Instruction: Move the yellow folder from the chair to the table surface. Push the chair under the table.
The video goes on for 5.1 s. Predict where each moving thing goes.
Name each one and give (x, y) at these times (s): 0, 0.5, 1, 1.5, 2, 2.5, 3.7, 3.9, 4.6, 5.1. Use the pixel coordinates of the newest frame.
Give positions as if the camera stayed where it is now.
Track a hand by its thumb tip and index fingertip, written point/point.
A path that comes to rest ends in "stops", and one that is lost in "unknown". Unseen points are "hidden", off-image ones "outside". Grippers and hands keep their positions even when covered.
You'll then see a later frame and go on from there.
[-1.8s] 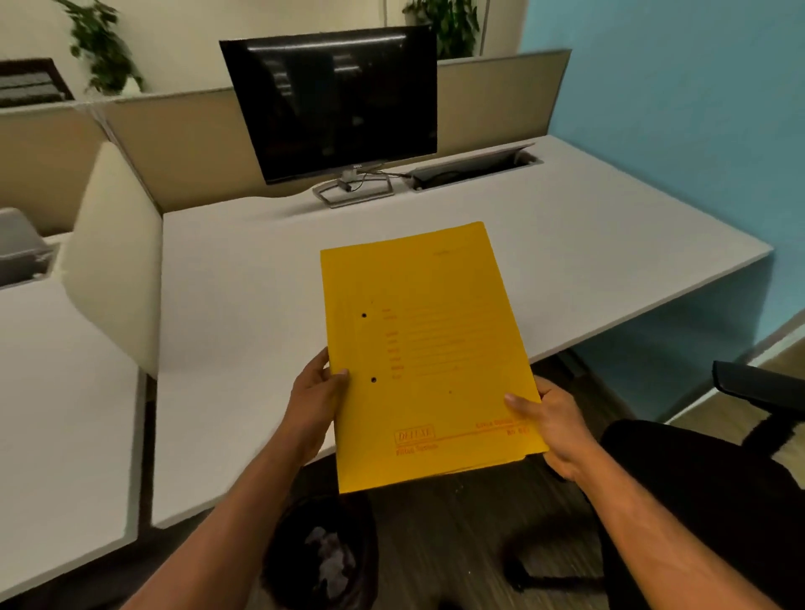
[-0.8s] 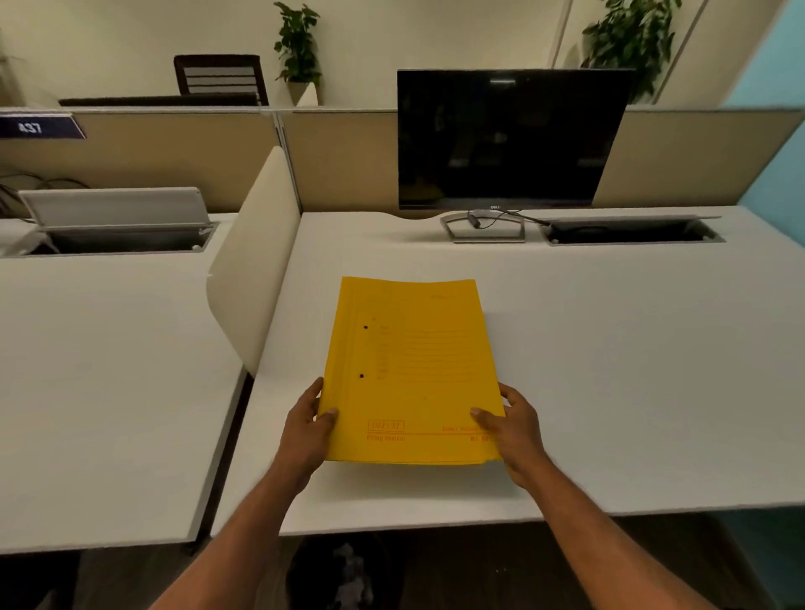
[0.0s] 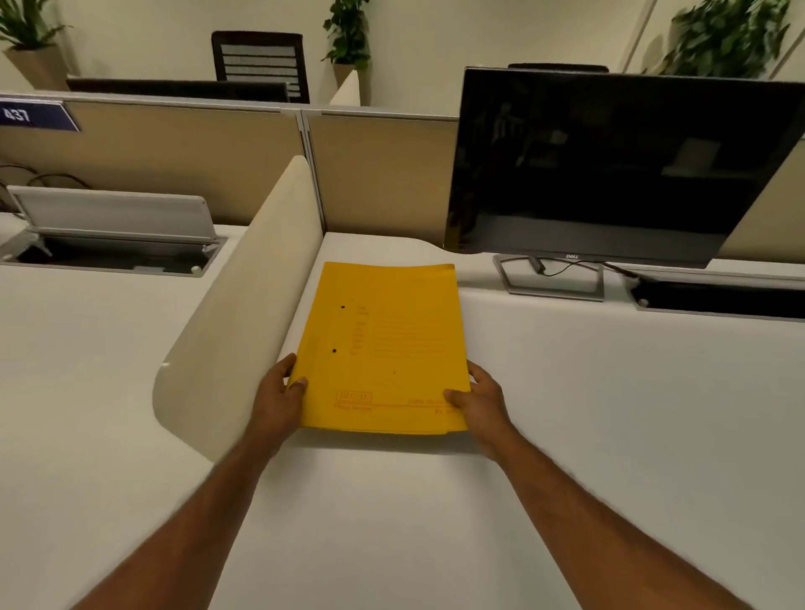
yellow folder: (382, 342) (380, 306) stops
left hand: (301, 376)/(291, 354) (334, 350)/(311, 325) (344, 361)/(320, 331) (356, 398)/(337, 359) (384, 563)/(366, 487) outside outside unknown
right hand: (445, 392)/(453, 362) (411, 361)/(438, 326) (402, 365)/(425, 331) (438, 408)/(459, 368) (501, 567)/(529, 503) outside unknown

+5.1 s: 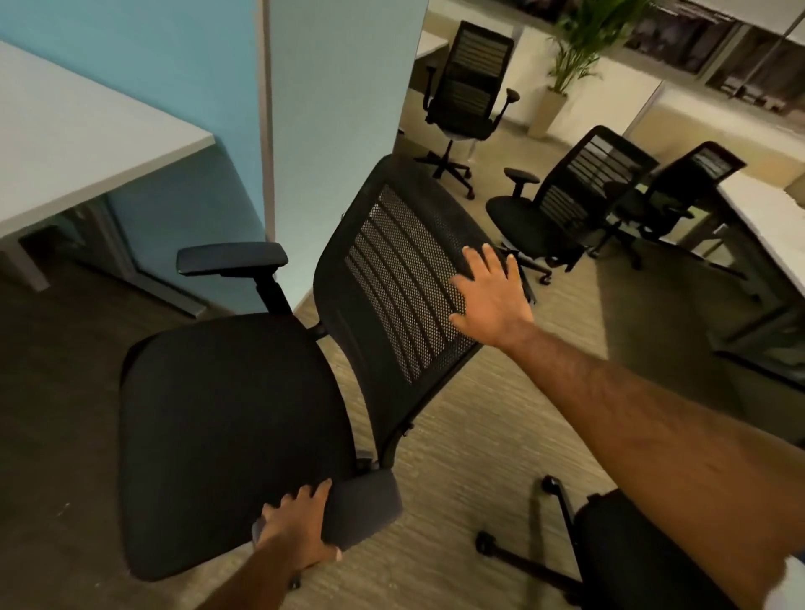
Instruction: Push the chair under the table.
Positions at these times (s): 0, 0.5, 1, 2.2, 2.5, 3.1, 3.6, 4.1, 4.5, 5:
black mesh-back office chair: (327, 384) (323, 388) (292, 395) (115, 408) (65, 405) outside outside outside outside outside
left hand: (344, 553)/(328, 477) (308, 568)/(301, 495) (233, 599)/(237, 517) outside outside outside outside outside outside outside
right hand: (453, 319)/(452, 281) (446, 335)/(455, 287) (408, 358)/(425, 314) (160, 338)/(158, 317) (52, 329)/(61, 296) outside outside outside outside outside

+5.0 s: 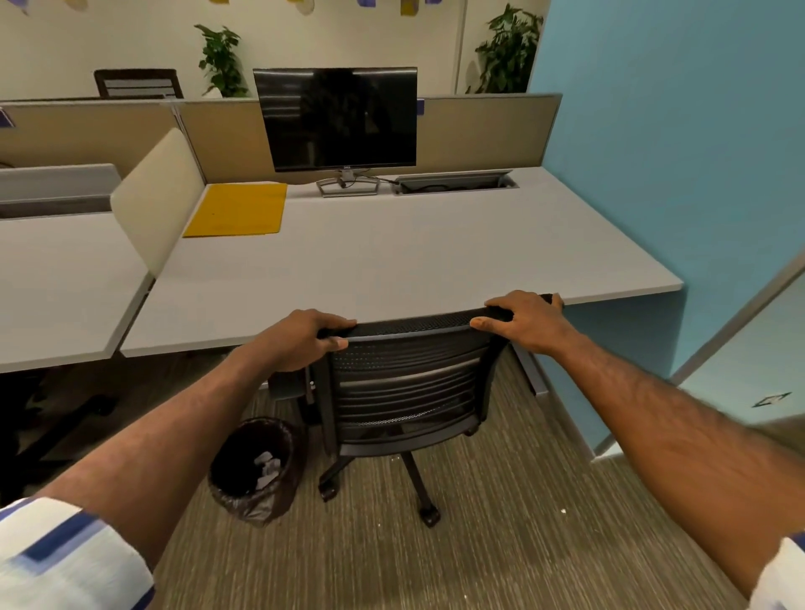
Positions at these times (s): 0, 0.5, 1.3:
black mesh-back office chair: (402, 390) (384, 375) (379, 368)
left hand: (344, 340)/(355, 320) (312, 319)/(321, 301) (311, 310)/(311, 296)
right hand: (474, 317)/(485, 305) (439, 303)/(458, 294) (432, 299)/(458, 297)

